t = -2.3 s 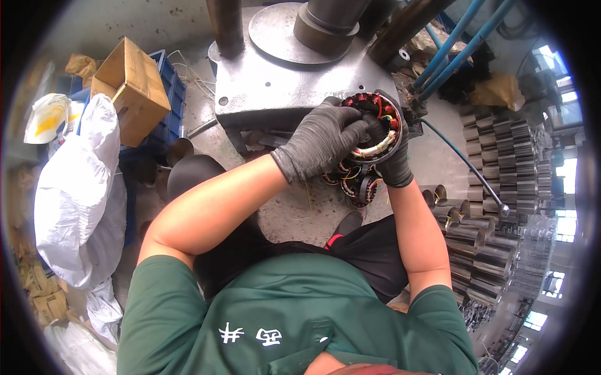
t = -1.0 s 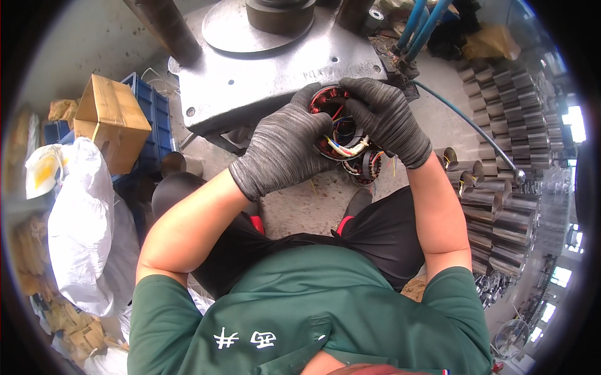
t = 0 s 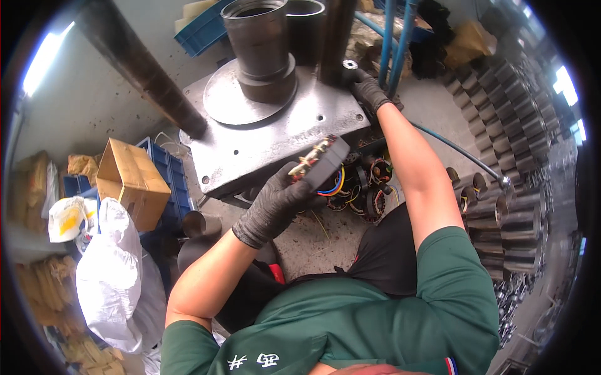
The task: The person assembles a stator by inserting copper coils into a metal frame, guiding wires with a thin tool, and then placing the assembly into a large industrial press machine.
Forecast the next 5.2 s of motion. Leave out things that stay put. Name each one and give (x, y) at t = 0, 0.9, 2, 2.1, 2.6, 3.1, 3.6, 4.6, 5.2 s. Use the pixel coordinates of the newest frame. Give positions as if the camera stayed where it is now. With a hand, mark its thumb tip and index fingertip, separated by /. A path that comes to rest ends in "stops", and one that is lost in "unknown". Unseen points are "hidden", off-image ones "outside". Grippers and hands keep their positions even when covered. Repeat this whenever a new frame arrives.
stator with red copper coils and colored wires: (319, 164) (308, 189) (310, 179) (309, 177) (313, 183) (317, 180) (259, 29) (242, 1) outside
thin metal pick tool: hidden (318, 168) hidden hidden (332, 159) (358, 110) hidden hidden hidden
left hand: (308, 181)/(320, 165) (316, 221)/(296, 191) (318, 205)/(300, 187) (319, 210)/(298, 183) (316, 210)/(307, 190) (321, 215)/(306, 190) (265, 76)/(244, 54) (244, 22)/(231, 10) (185, 239)/(181, 228)
right hand: (353, 81)/(353, 71) (332, 167)/(332, 159) (337, 136)/(332, 125) (343, 131)/(338, 121) (344, 162)/(344, 154) (370, 125)/(365, 115) (338, 96)/(337, 93) (334, 98)/(335, 91) (364, 119)/(362, 114)

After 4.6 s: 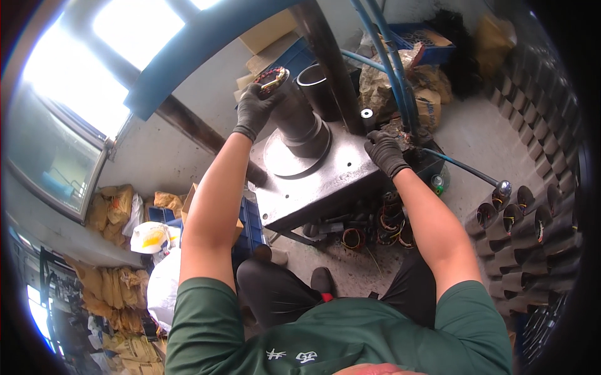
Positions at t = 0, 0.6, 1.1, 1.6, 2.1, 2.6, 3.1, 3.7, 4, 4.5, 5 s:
shiny steel motor sleeve: hidden (241, 319) (257, 313) (274, 315) (204, 209) (234, 79) (256, 61) (256, 64) (253, 66) (257, 72) (257, 72)
blue press lever with chrome knob: (462, 166) (462, 166) (462, 166) (462, 166) (445, 123) (448, 126) (463, 131) (459, 135) (456, 162) (453, 186) (445, 181)
left hand: (280, 96)/(269, 87) (247, 256)/(246, 249) (271, 322)/(260, 323) (270, 310)/(265, 311) (191, 231)/(194, 230) (214, 86)/(214, 91) (241, 46)/(236, 57) (245, 50)/(238, 58) (244, 71)/(223, 64) (319, 169)/(311, 161) (326, 168)/(319, 159)
right hand: (367, 143)/(369, 137) (393, 158)/(392, 153) (462, 154)/(454, 140) (510, 155)/(519, 137) (465, 81)/(480, 61) (466, 85)/(477, 68) (480, 81)/(480, 79) (475, 88)/(473, 81) (481, 166)/(470, 155) (466, 236)/(475, 232) (472, 224)/(483, 226)

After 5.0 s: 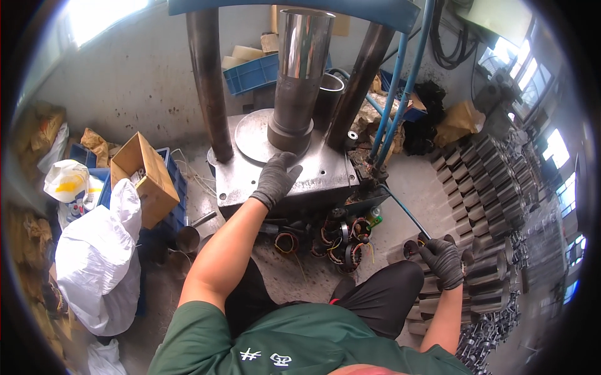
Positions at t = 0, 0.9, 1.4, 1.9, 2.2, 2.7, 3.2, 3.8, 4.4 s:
blue press lever with chrome knob: (408, 212) (411, 209) (412, 212) (418, 177) (416, 186) (407, 207) stops
left hand: (300, 168)/(294, 157) (301, 175)/(292, 164) (303, 177)/(294, 165) (304, 187)/(296, 174) stops
right hand: (422, 249)/(428, 252) (434, 246)/(430, 241) (433, 253)/(429, 250) (460, 145)/(467, 129) (455, 173)/(448, 163) (431, 246)/(430, 243) (424, 254)/(426, 252) stops

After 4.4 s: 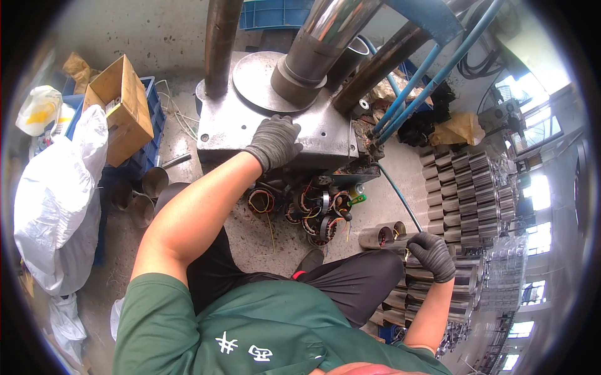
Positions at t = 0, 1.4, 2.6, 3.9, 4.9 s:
blue press lever with chrome knob: (401, 198) (403, 193) (402, 192) (428, 160) (428, 159)
left hand: (298, 146)/(291, 132) (298, 146)/(292, 133) (298, 146)/(292, 133) (228, 100)/(226, 85) (256, 150)/(258, 126)
right hand: (411, 247)/(411, 242) (420, 241)/(414, 233) (425, 234)/(420, 225) (472, 126)/(475, 126) (467, 125)/(472, 130)

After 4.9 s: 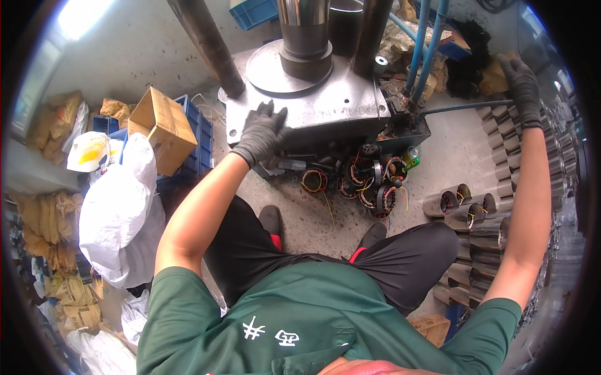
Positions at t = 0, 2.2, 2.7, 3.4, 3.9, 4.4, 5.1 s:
shiny steel motor sleeve: (303, 13) (384, 75) (359, 132) (395, 189) (505, 208) (411, 299) (428, 312)
blue press lever with chrome knob: (470, 106) (469, 150) stops
gray steel cylindrical press fixture: (305, 40) (331, 49) (319, 71) (311, 91) (299, 82) (296, 78) (303, 78)
left hand: (288, 132)/(285, 110) (330, 82)/(330, 74) (331, 69)/(331, 63) (330, 52)/(317, 46) (302, 38)/(297, 43) (301, 35)/(282, 42) (311, 39)/(293, 48)
right hand: (498, 57)/(507, 62) (326, 104)/(325, 78) (357, 150)/(351, 154) (376, 190)/(363, 188) (494, 195)/(497, 179) (412, 285)/(414, 283) (433, 304)/(433, 309)

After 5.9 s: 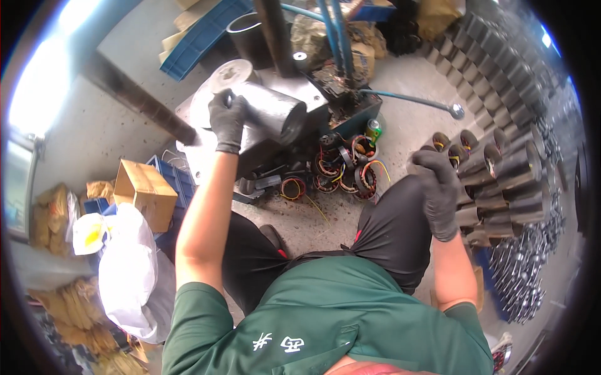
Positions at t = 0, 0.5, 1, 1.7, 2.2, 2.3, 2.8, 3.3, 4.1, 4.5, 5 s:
gray steel cylindrical press fixture: (269, 112) (283, 107) (275, 44) (243, 49) (218, 54) stops
crumpled white woven sack: hidden hidden (200, 331) (200, 331) (200, 331) (200, 331) (200, 331) (200, 331) (277, 359) (243, 334) (219, 341)
stator with red copper coils and colored wires: (292, 188) (292, 188) (292, 188) (292, 188) (292, 188) (292, 188) (314, 194) (333, 198) (326, 193) (332, 190) (251, 180)
left hand: (240, 97)/(228, 91) (252, 111)/(262, 113) (237, 71)/(266, 66) (213, 84)/(225, 88) (191, 105)/(203, 107) (194, 107)/(205, 108) (253, 114)/(256, 112) (208, 158)/(205, 155) (290, 357)/(289, 359) (262, 311)/(249, 317) (223, 336)/(216, 339)
right hand: (421, 170)/(419, 160) (276, 117)/(271, 109) (248, 81)/(244, 76) (215, 36)/(203, 37) (297, 194)/(288, 188) (298, 184)/(290, 178) (320, 172)/(318, 165) (329, 194)/(331, 186) (324, 191)/(325, 181) (329, 190)/(334, 179) (283, 170)/(256, 154)

